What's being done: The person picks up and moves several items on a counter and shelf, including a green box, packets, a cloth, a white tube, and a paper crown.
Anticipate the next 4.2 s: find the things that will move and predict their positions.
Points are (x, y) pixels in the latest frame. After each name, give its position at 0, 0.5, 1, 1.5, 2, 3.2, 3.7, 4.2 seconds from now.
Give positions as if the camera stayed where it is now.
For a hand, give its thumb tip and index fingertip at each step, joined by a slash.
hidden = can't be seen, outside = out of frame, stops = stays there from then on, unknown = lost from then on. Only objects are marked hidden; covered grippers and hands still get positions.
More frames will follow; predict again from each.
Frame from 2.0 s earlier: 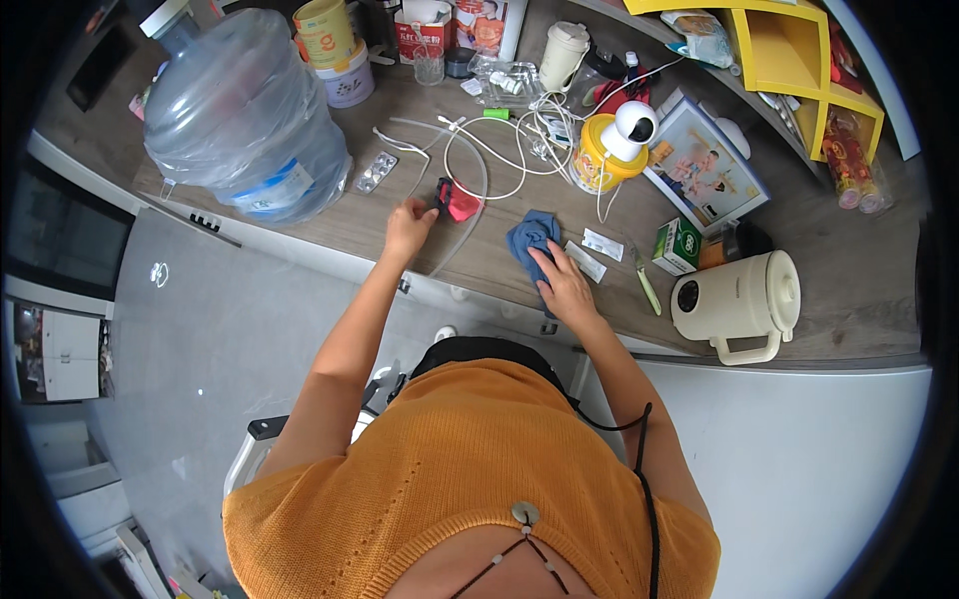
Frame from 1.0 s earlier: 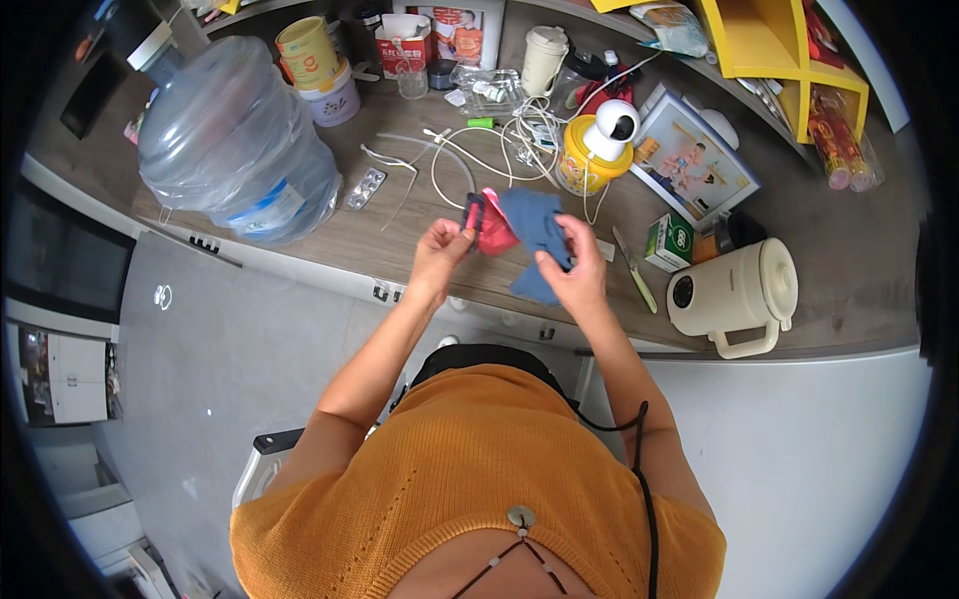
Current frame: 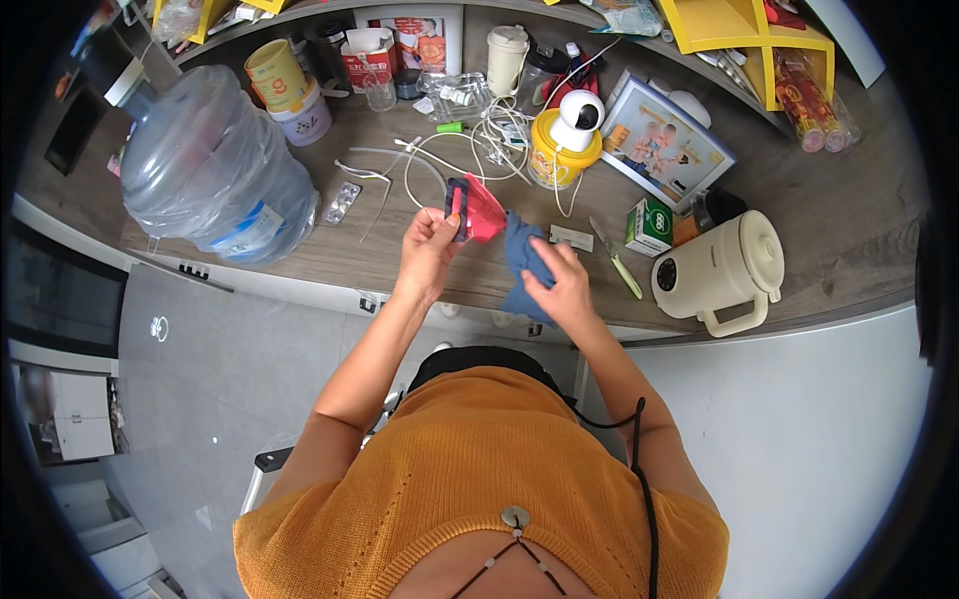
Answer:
red packet with dark clip: (477, 210) (492, 212) (486, 157) outside outside outside stops
blue cloth: (524, 267) (521, 290) (508, 233) stops
left hand: (452, 218)/(448, 220) (463, 214)/(454, 217) (454, 147)/(452, 151) (458, 14)/(453, 17) (500, 2)/(499, 9) outside outside outside
right hand: (529, 274)/(537, 239) (527, 253)/(517, 236) (537, 217)/(531, 200) (528, 222)/(517, 213) (535, 241)/(524, 232) (528, 264)/(518, 257) (526, 271)/(517, 262) (527, 273)/(519, 264)

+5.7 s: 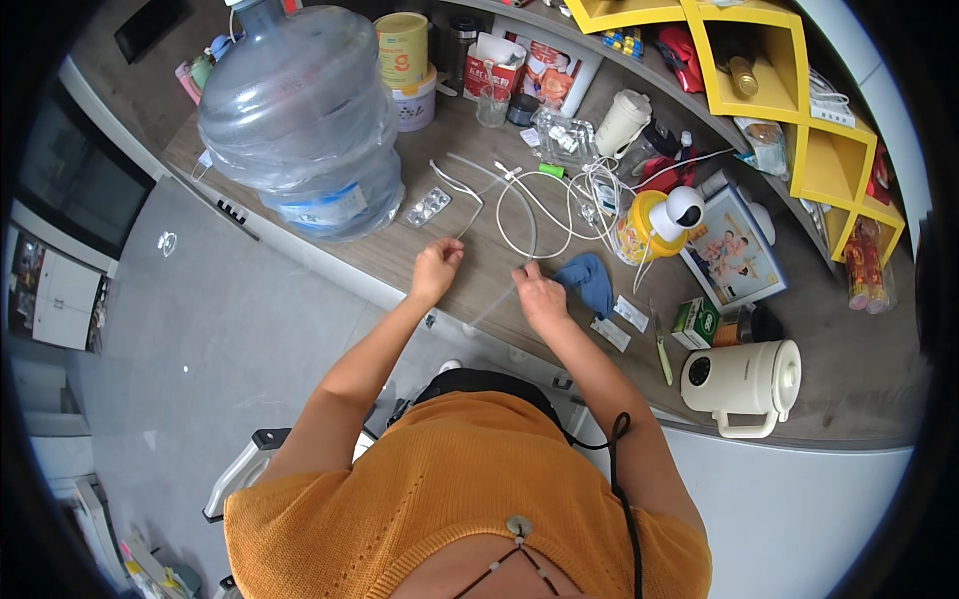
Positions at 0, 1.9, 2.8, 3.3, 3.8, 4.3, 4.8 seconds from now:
translucent white tube: (533, 232) (579, 341) (568, 372) (584, 304) (585, 281) (568, 279) (522, 275)
left hand: (457, 252)/(457, 247) (542, 195)/(555, 198) (602, 233)/(618, 242) (574, 178)/(597, 188) (550, 158)/(574, 170) (568, 258)/(577, 255) (518, 250)/(531, 251)
right hand: (526, 286)/(519, 276) (635, 321)/(627, 317) (611, 317)/(600, 311) (604, 322)/(563, 322) (600, 341)/(580, 323) (579, 323)/(572, 304) (580, 299)/(562, 294)

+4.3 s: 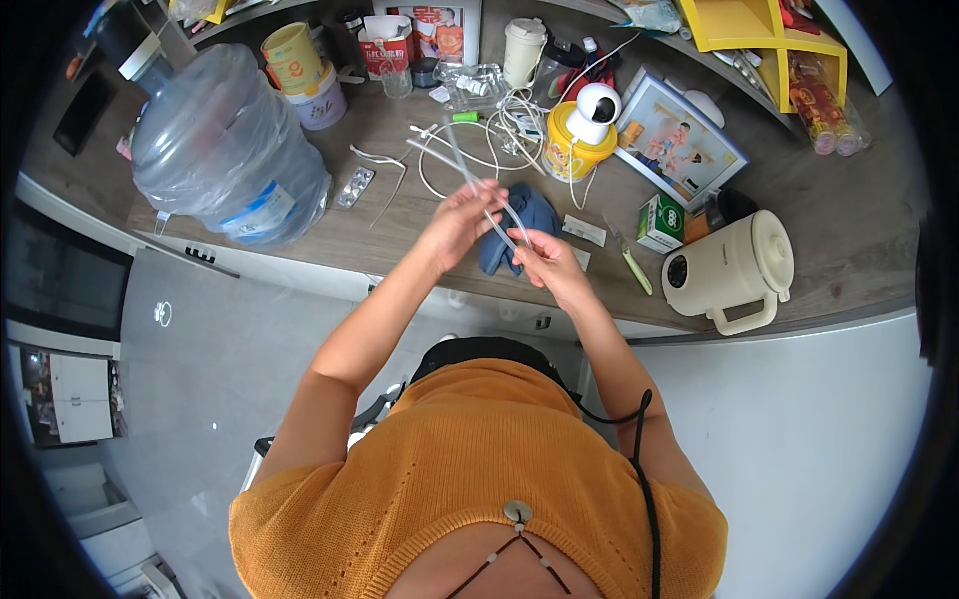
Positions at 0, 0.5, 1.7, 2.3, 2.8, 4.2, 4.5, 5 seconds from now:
translucent white tube: (493, 208) (448, 219) (600, 107) (607, 84) (604, 61) (571, 13) (581, 30) (606, 14)
left hand: (484, 187)/(496, 183) (438, 196)/(452, 194) (582, 62)/(615, 68) (597, 48)/(616, 55) (586, 26)/(618, 38) (503, 47)/(517, 47) (529, 36)/(542, 39) (571, 18)/(583, 20)
right hand: (518, 249)/(508, 233) (515, 226)/(499, 228) (603, 178)/(588, 167) (610, 157)/(591, 151) (622, 109)/(589, 107) (575, 41)/(596, 44) (583, 66)/(609, 65) (605, 44)/(622, 42)

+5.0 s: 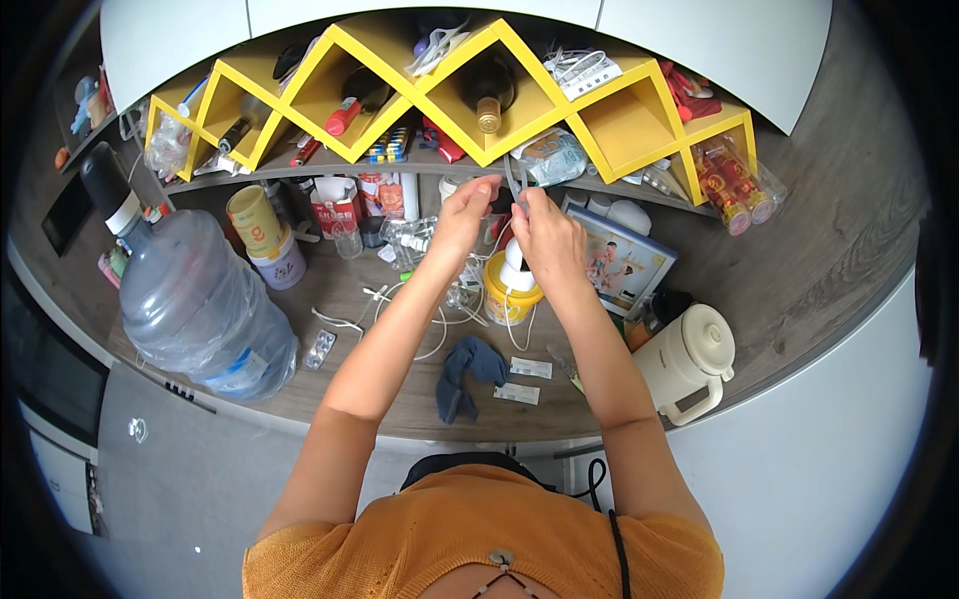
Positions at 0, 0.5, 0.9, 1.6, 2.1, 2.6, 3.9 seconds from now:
left hand: (486, 185)/(499, 181) (462, 199)/(478, 196) (458, 232)/(473, 228) (442, 258)/(458, 256) (458, 279)/(472, 277) (423, 381)/(429, 378) (438, 389)/(444, 385)
right hand: (517, 208)/(531, 203) (512, 174)/(525, 172) (513, 199)/(512, 189) (549, 203)/(552, 180) (555, 205)/(551, 191) (545, 380)/(544, 368) (541, 381)/(548, 365)

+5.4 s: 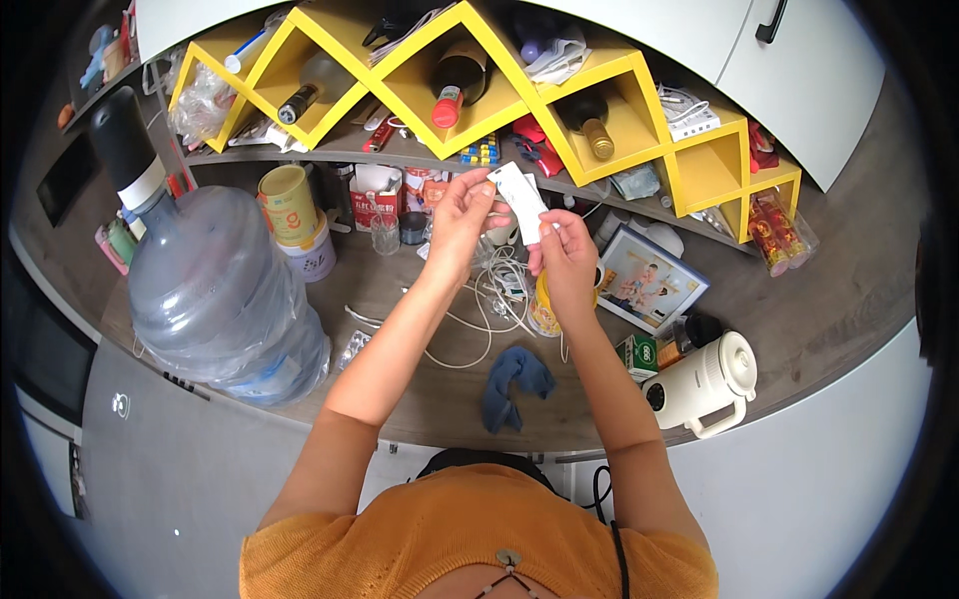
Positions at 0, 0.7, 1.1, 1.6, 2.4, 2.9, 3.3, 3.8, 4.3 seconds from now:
blue cloth: (514, 374) (514, 374) (514, 374) (514, 374) (503, 403) (518, 397) (572, 396) (587, 392) (625, 408)
small white sachets: (520, 201) (526, 174) (520, 158) (513, 153) stops
left hand: (491, 186)/(492, 177) (510, 190)/(514, 173) (487, 189)/(496, 177) (470, 201)/(479, 190) (468, 328)/(474, 324) (503, 358)/(506, 352) (513, 378)/(513, 374) (527, 382)/(529, 379) (583, 319)/(585, 313)
right hand: (541, 228)/(540, 220) (534, 196)/(535, 182) (529, 184)/(536, 176) (520, 184)/(514, 174) (490, 387)/(499, 350) (525, 396)/(521, 387) (569, 384)/(570, 374) (576, 388)/(577, 375) (670, 321)/(667, 309)

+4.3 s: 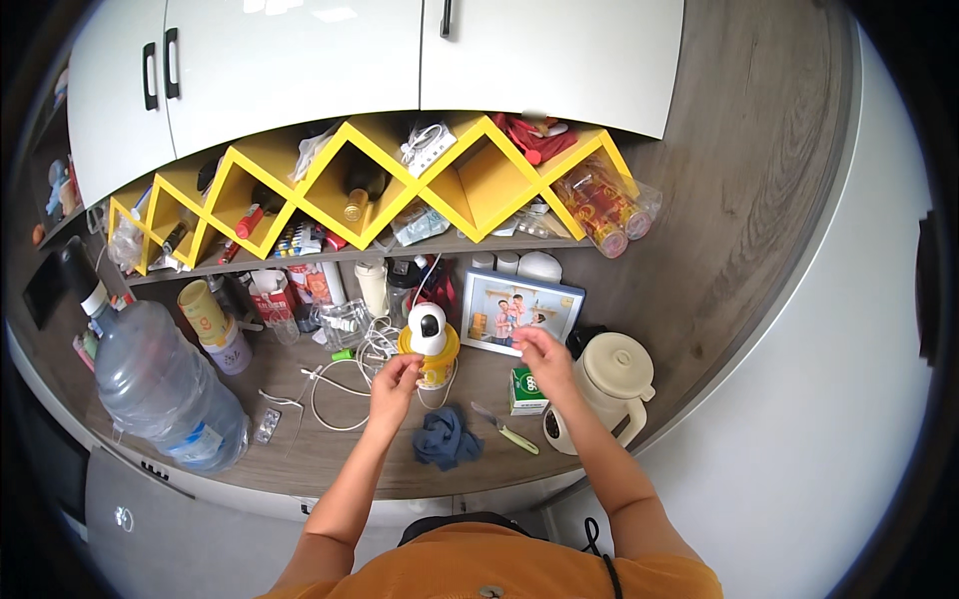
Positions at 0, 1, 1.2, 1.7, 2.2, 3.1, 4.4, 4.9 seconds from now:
clear flat packet: hidden hidden hidden hidden hidden (494, 231) (499, 301) (415, 407)
white crown-shaped piece in clear wrapper: (529, 223) (529, 223) (529, 223) (529, 223) (529, 223) (527, 220) (537, 271) (508, 357)
left hand: (415, 364)/(421, 358) (477, 300)/(482, 291) (514, 288)/(517, 282) (586, 237)/(590, 251) (586, 241)/(586, 249) (501, 253)/(494, 241) (501, 325)/(497, 323) (420, 434)/(417, 431)
right hand: (522, 344)/(516, 334) (633, 249)/(651, 243) (633, 223)/(651, 217) (622, 205)/(656, 203) (630, 214)/(652, 204) (535, 252)/(544, 226) (552, 325)/(554, 304) (528, 405)/(532, 385)

